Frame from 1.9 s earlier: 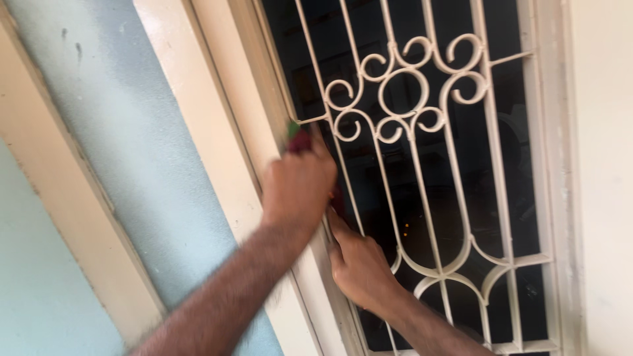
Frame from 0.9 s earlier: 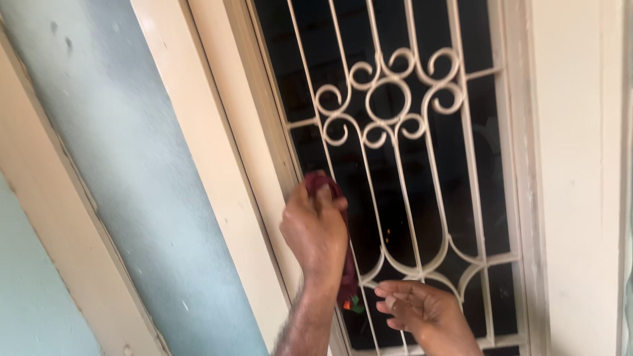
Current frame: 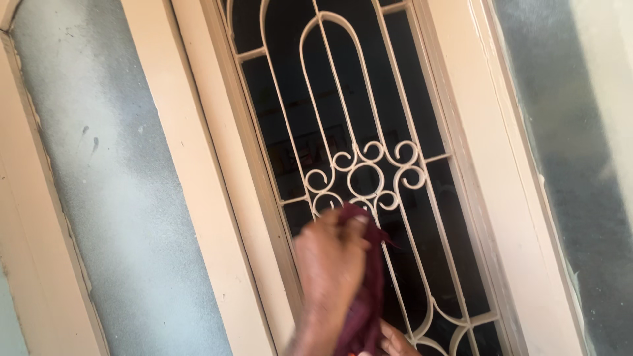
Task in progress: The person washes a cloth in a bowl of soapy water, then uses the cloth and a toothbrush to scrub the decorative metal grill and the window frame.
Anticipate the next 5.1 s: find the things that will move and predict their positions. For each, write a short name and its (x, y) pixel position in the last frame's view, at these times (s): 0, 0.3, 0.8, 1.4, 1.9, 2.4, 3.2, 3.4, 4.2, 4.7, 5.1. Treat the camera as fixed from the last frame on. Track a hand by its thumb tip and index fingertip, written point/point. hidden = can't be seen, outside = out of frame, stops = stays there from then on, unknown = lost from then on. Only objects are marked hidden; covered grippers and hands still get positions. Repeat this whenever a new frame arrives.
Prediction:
maroon cloth with green and orange trim: (366, 282) (408, 284) (450, 284) outside outside outside outside outside outside (330, 298) (348, 311)
pink and white toothbrush: hidden hidden hidden outside outside outside outside outside (379, 354) (393, 174) (368, 174)
left hand: (358, 222)/(355, 221) (379, 240)/(371, 238) (398, 238)/(383, 231) outside outside outside outside outside (334, 340)/(335, 339) (342, 290)/(331, 284) (360, 301)/(347, 297)
right hand: (372, 334)/(364, 316) (415, 305)/(419, 293) (492, 299)/(480, 282) outside outside outside outside outside unknown

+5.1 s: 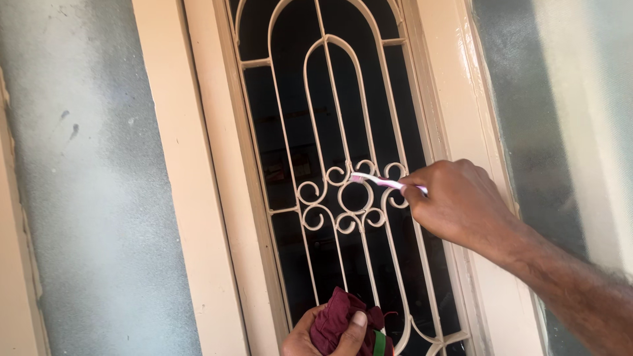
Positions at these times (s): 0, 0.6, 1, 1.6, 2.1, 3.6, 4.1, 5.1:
maroon cloth with green and orange trim: (344, 321) (359, 326) (366, 329) (363, 328) (393, 328) (377, 343) (375, 349) outside
pink and white toothbrush: (388, 183) (373, 170) (389, 184) (379, 170) (375, 174) (385, 183) (382, 179) (381, 228)
left hand: (358, 311)/(342, 307) (373, 316)/(360, 308) (379, 322)/(364, 317) (378, 321)/(362, 316) (407, 324)/(396, 313) (393, 344)/(370, 332) (391, 346)/(371, 337) outside/(358, 348)
right hand: (413, 194)/(412, 194) (399, 159)/(402, 171) (427, 189)/(416, 178) (441, 165)/(434, 170) (411, 181)/(418, 188) (413, 190)/(414, 193) (401, 185)/(409, 197) (428, 253)/(402, 225)

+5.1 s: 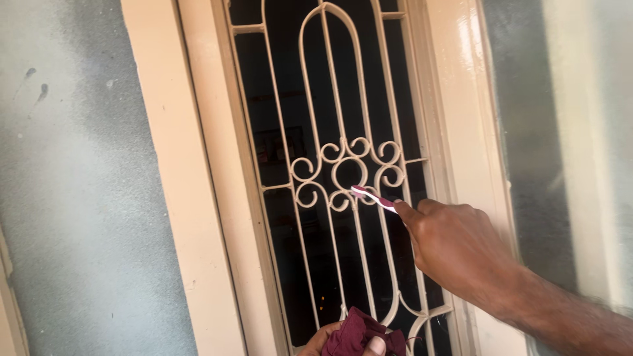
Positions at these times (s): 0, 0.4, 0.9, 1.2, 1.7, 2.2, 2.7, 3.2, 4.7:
maroon cloth with green and orange trim: (358, 334) (347, 330) (378, 316) outside outside outside (373, 352) (425, 281) (401, 230)
pink and white toothbrush: (384, 203) (380, 209) (388, 203) (415, 247) outside outside hidden hidden hidden
left hand: (376, 329)/(351, 321) (366, 326)/(346, 318) (395, 318)/(378, 311) unknown
right hand: (427, 228)/(401, 201) (432, 239)/(398, 208) (405, 205)/(410, 220) (434, 253)/(429, 269) outside outside (416, 343)/(407, 320) (420, 292)/(423, 254) (402, 182)/(399, 170)

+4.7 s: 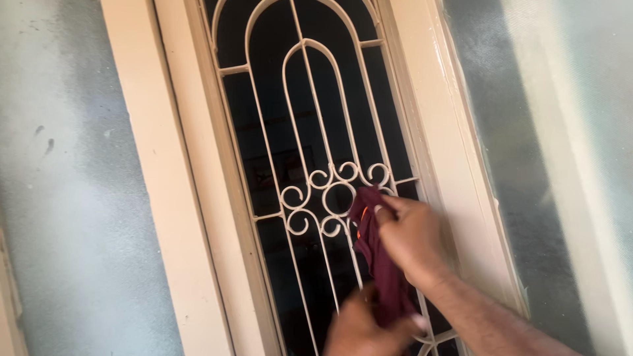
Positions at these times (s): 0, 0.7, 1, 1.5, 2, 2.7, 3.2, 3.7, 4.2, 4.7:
maroon cloth with green and orange trim: (381, 257) (393, 267) (391, 275) (375, 264) (378, 273) (369, 323) (366, 311) (371, 292) (400, 208) (420, 299)
left hand: (410, 314)/(372, 282) (388, 298)/(374, 291) (371, 294)/(362, 290) (356, 277)/(346, 278) (352, 289)/(343, 291) (338, 315)/(331, 315) (335, 308)/(324, 310) (337, 278)/(323, 277) (393, 214)/(391, 205) (419, 305)/(436, 319)
right hand: (380, 208)/(378, 196) (376, 184)/(369, 165) (395, 205)/(393, 192) (373, 188)/(378, 191) (388, 208)/(386, 179) (383, 255)/(392, 242) (388, 265)/(396, 244) (413, 273)/(406, 276) (406, 195)/(388, 206) (429, 291)/(419, 301)

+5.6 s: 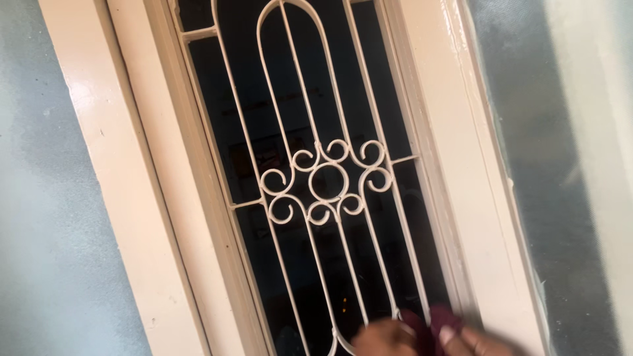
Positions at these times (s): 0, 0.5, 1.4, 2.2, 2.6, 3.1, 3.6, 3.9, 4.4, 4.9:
maroon cloth with green and orange trim: (430, 331) (389, 222) (314, 218) (324, 268) (305, 275) (293, 231) (311, 261) (303, 223) (332, 255) (326, 246)
left hand: (393, 323)/(396, 319) (350, 248)/(343, 238) (280, 238)/(278, 234) (293, 260)/(300, 247) (287, 271)/(310, 271) (309, 285)/(317, 279) (305, 262)/(312, 257) (315, 276)/(308, 262) (310, 261)/(292, 241) (326, 266)/(298, 250)
right hand: (441, 312)/(436, 297) (367, 246)/(374, 252) (302, 239)/(320, 253) (307, 253)/(310, 260) (272, 242)/(284, 254) (294, 249)/(312, 265) (281, 224)/(292, 226) (312, 250)/(328, 265) (317, 234)/(321, 221) (329, 221)/(340, 221)

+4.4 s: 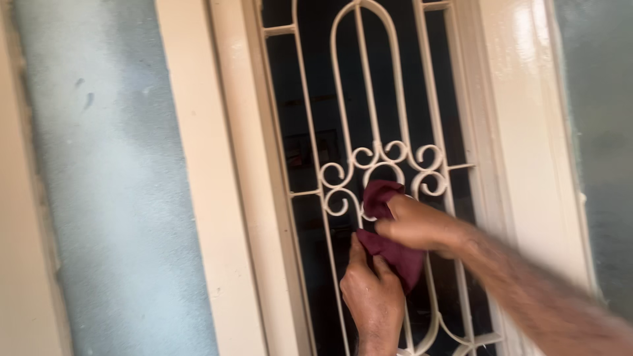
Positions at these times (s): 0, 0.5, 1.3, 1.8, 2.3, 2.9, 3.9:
maroon cloth with green and orange trim: (392, 247) (385, 239) (385, 216) (388, 213) (361, 222) (386, 245) (410, 226)
left hand: (373, 249)/(353, 230) (385, 258)/(355, 240) (352, 224)/(344, 207) (357, 227)/(354, 215) (342, 237)/(337, 223) (352, 243)/(349, 232) (368, 238)/(363, 234)
right hand: (378, 226)/(379, 215) (390, 215)/(400, 217) (393, 187)/(399, 192) (391, 182)/(389, 177) (357, 192)/(360, 199) (395, 236)/(409, 245) (429, 173)/(432, 190)

